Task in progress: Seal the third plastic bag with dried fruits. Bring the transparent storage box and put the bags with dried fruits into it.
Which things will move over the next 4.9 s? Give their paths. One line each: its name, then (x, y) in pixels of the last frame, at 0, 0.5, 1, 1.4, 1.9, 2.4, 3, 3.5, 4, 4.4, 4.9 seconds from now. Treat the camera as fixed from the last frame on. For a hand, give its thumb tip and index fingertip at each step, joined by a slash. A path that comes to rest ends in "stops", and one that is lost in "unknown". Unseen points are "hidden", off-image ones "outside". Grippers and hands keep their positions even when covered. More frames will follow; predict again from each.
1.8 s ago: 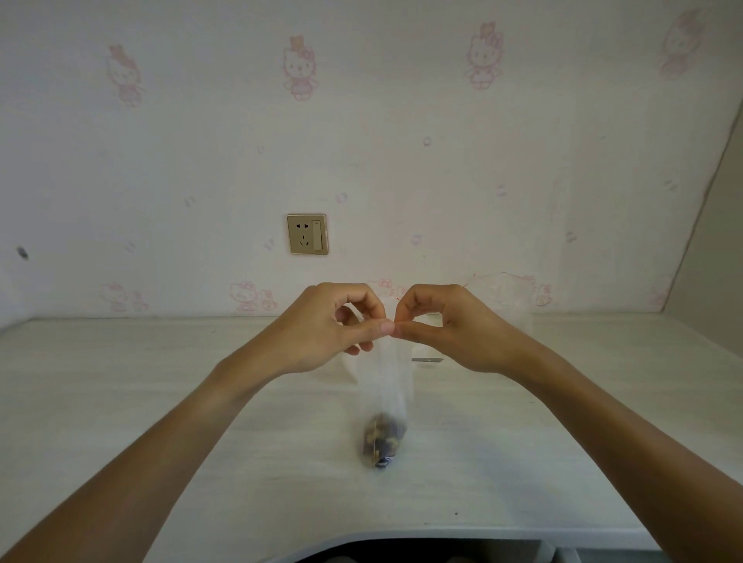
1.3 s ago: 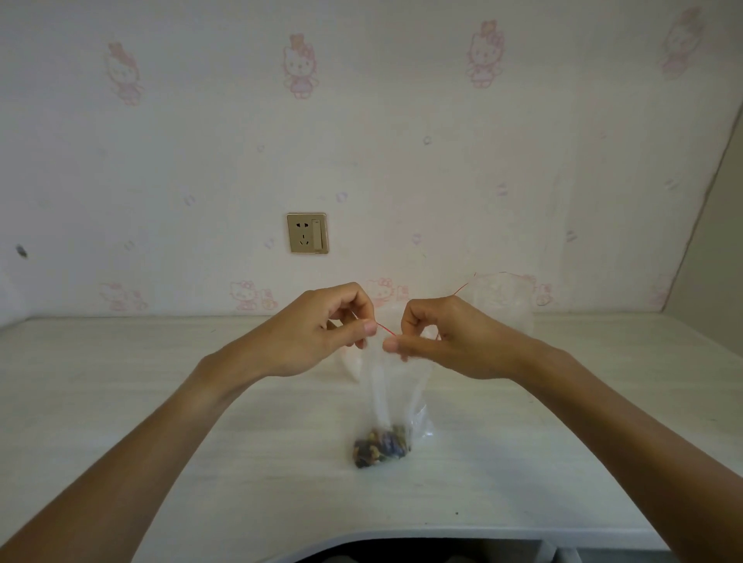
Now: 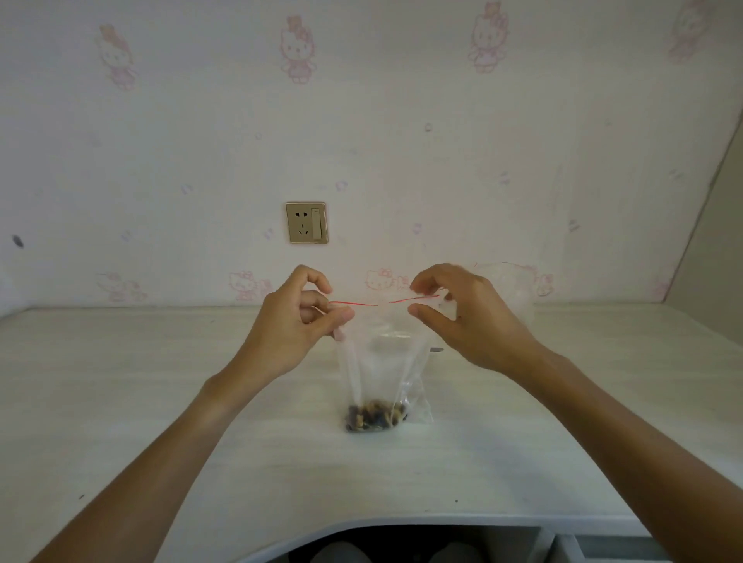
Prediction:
clear zip bag of dried fruits: (382, 367) (389, 371) (390, 350) (509, 311) (500, 310) stops
left hand: (356, 311)/(327, 296) (380, 379)/(378, 361) (361, 329)/(383, 336) (423, 407)/(429, 396) (417, 406)/(424, 398) (399, 422)/(410, 411) outside outside outside unknown
right hand: (412, 306)/(412, 292) (431, 323)/(433, 312) (420, 365)/(407, 385) (536, 326)/(518, 345) (524, 322)/(512, 334) (554, 350)/(550, 345) outside (435, 441)/(420, 448) (166, 391)/(146, 408) outside outside

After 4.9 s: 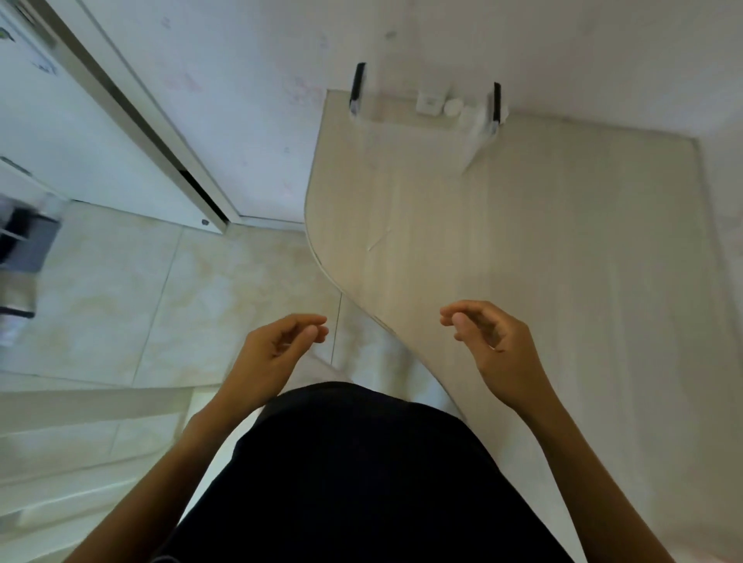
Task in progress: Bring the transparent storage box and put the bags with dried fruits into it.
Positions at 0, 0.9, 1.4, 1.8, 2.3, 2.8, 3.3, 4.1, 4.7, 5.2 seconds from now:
transparent storage box with black latches: (423, 120) (423, 120) (423, 120) (421, 109) (398, 166) (298, 383) (376, 554) outside outside outside
left hand: (314, 330)/(324, 321) (258, 116)/(273, 124) (355, 72)/(350, 104) (373, 72)/(370, 91) (404, 95)/(385, 108) (372, 307)/(359, 312) (490, 517)/(461, 479) outside outside outside
right hand: (459, 317)/(448, 312) (368, 155)/(366, 153) (472, 82)/(487, 87) (488, 111)/(498, 119) (381, 198)/(407, 234) (208, 457)/(223, 491) outside outside outside outside

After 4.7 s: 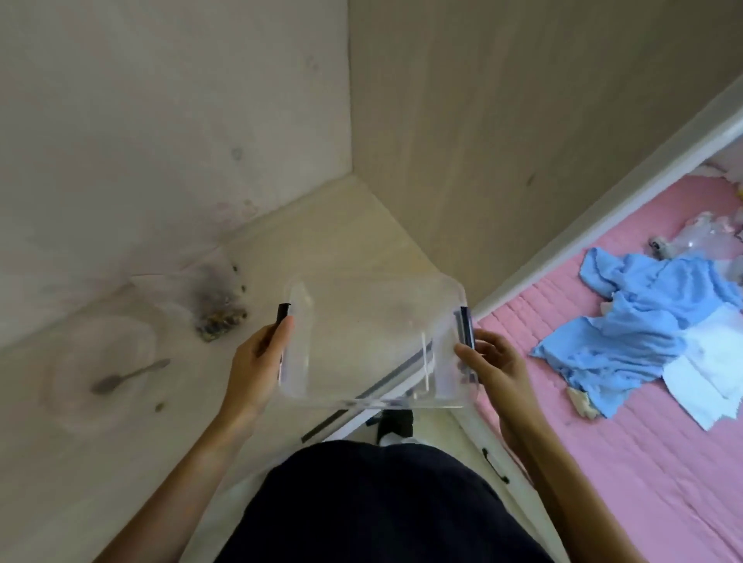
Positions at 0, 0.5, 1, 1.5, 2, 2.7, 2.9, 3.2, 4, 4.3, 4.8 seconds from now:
clear zip bag of dried fruits: (200, 302) (200, 302) (200, 302) (200, 302) (200, 302) (219, 380) (215, 382) (213, 389) (196, 408) stops
transparent storage box with black latches: (375, 342) (322, 301) (321, 292) (312, 291) stops
left hand: (290, 317)/(272, 357) (332, 359)/(335, 370) (351, 340)/(362, 360) (204, 371)/(204, 373) (159, 296)/(156, 281) (167, 384)/(147, 380) (161, 392)/(134, 368) (150, 394)/(154, 391) (152, 403)/(161, 402) (159, 411)/(166, 414) (166, 404)/(166, 401)
right hand: (457, 347)/(463, 334) (321, 218)/(317, 221) (276, 238)/(267, 219) (229, 299)/(220, 284) (204, 277)/(205, 261) (223, 350)/(234, 338) (201, 369)/(192, 329) (178, 385)/(192, 374) (146, 403)/(161, 398) (156, 400)/(168, 398) (169, 393)/(181, 390)

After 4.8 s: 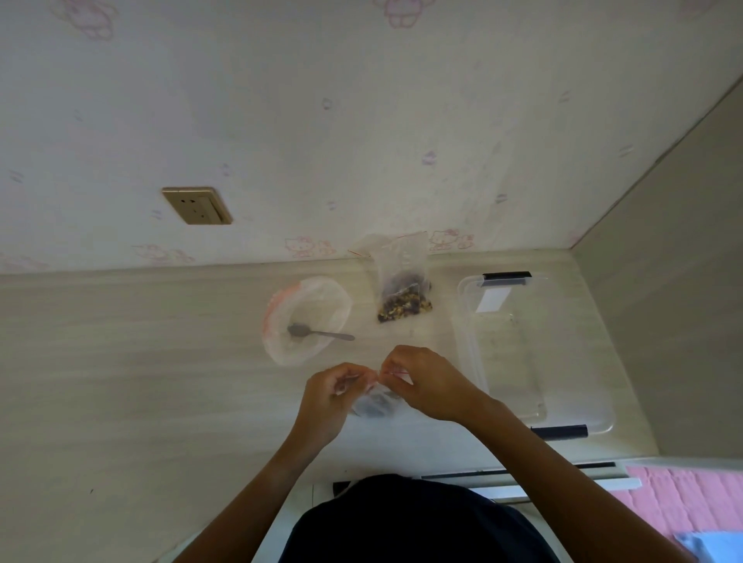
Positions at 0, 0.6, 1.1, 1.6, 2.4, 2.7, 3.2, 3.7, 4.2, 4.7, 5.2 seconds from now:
clear zip bag of dried fruits: (376, 397) (382, 394) (386, 394) (390, 396) (401, 403) (407, 407) stops
clear zip bag of dried fruits: (403, 279) (403, 279) (403, 279) (403, 279) (403, 279) (403, 279) (403, 279) (404, 300) (402, 350) (396, 365) (395, 367)
left hand: (368, 379)/(374, 377) (374, 380)/(373, 376) (387, 368)/(389, 377) (406, 379)/(403, 381) (351, 366)/(351, 402) (343, 349)/(348, 375) (391, 262)/(367, 255) (396, 288)/(402, 281) (379, 327)/(381, 318) (377, 348)/(379, 340) (380, 346)/(385, 346)
right hand: (381, 373)/(385, 375) (404, 373)/(405, 377) (414, 369)/(409, 372) (414, 371)/(409, 378) (451, 378)/(453, 396) (453, 342)/(453, 353) (411, 283)/(420, 258) (402, 283)/(405, 273) (406, 331)/(411, 331) (395, 341)/(395, 344) (392, 342)/(393, 345)

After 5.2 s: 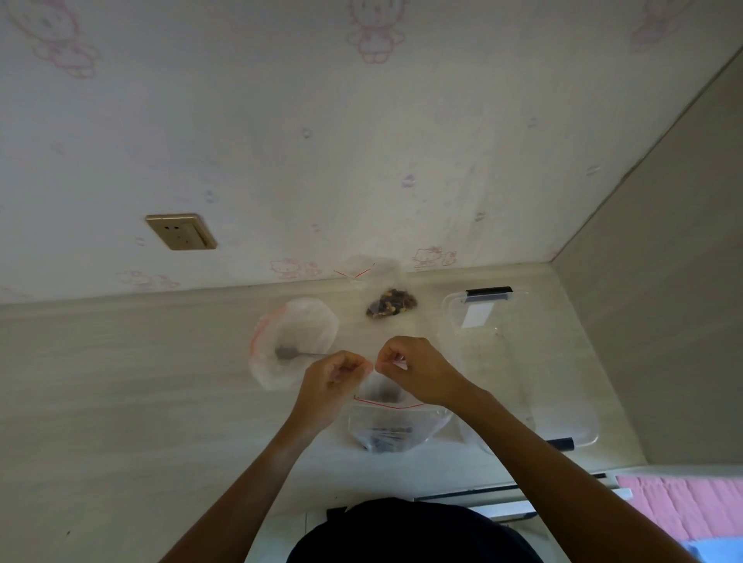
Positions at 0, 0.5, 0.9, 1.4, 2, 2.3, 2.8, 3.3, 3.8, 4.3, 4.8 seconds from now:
clear zip bag of dried fruits: (382, 288) (382, 288) (382, 288) (382, 288) (382, 288) (382, 288) (382, 288) (382, 288) (375, 289) (387, 291) (394, 335)
left hand: (367, 366)/(371, 366) (362, 368)/(367, 370) (375, 370)/(375, 373) (383, 372)/(381, 372) (348, 364)/(348, 364) (367, 366)/(368, 363) (358, 368)/(361, 366) (359, 324)/(358, 314) (371, 291)/(368, 278) (366, 289)/(364, 285) (366, 325)/(367, 322)
right hand: (378, 361)/(380, 364) (385, 363)/(385, 364) (389, 367)/(390, 368) (396, 366)/(396, 367) (440, 360)/(438, 363) (409, 368)/(411, 348) (417, 369)/(413, 370) (404, 314)/(406, 306) (378, 293)/(363, 267) (405, 275)/(408, 279) (417, 324)/(424, 321)

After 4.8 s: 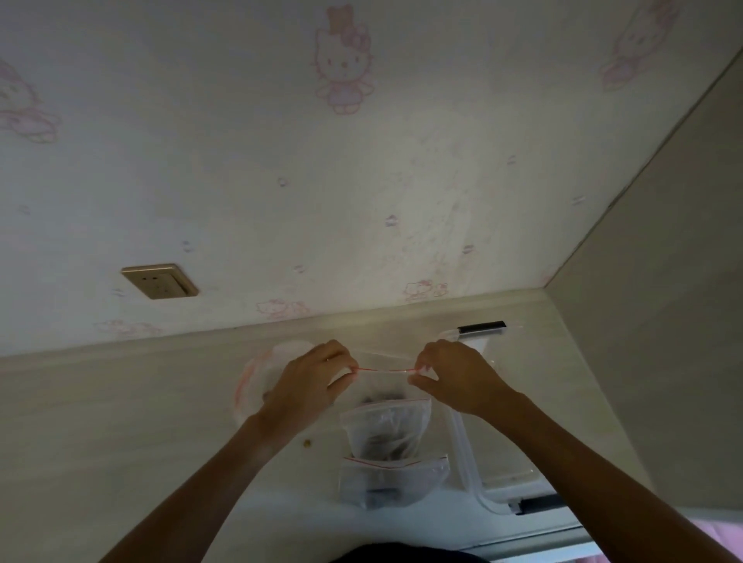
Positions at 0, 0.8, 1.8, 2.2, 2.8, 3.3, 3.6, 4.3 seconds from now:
clear zip bag of dried fruits: (384, 382) (368, 389) (363, 389) (362, 391) (366, 389) (374, 389) (379, 386) (379, 393)
left hand: (354, 373)/(354, 370) (351, 379)/(345, 377) (345, 370)/(348, 370) (349, 372)/(352, 371) (359, 369)/(361, 370) (365, 374)/(365, 372) (358, 374)/(357, 374) (369, 425)/(355, 373)
right hand: (407, 370)/(415, 365) (383, 377)/(392, 371) (356, 366)/(356, 367) (354, 366)/(356, 367) (365, 368)/(366, 369) (377, 368)/(377, 369) (401, 367)/(403, 369) (404, 406)/(403, 365)

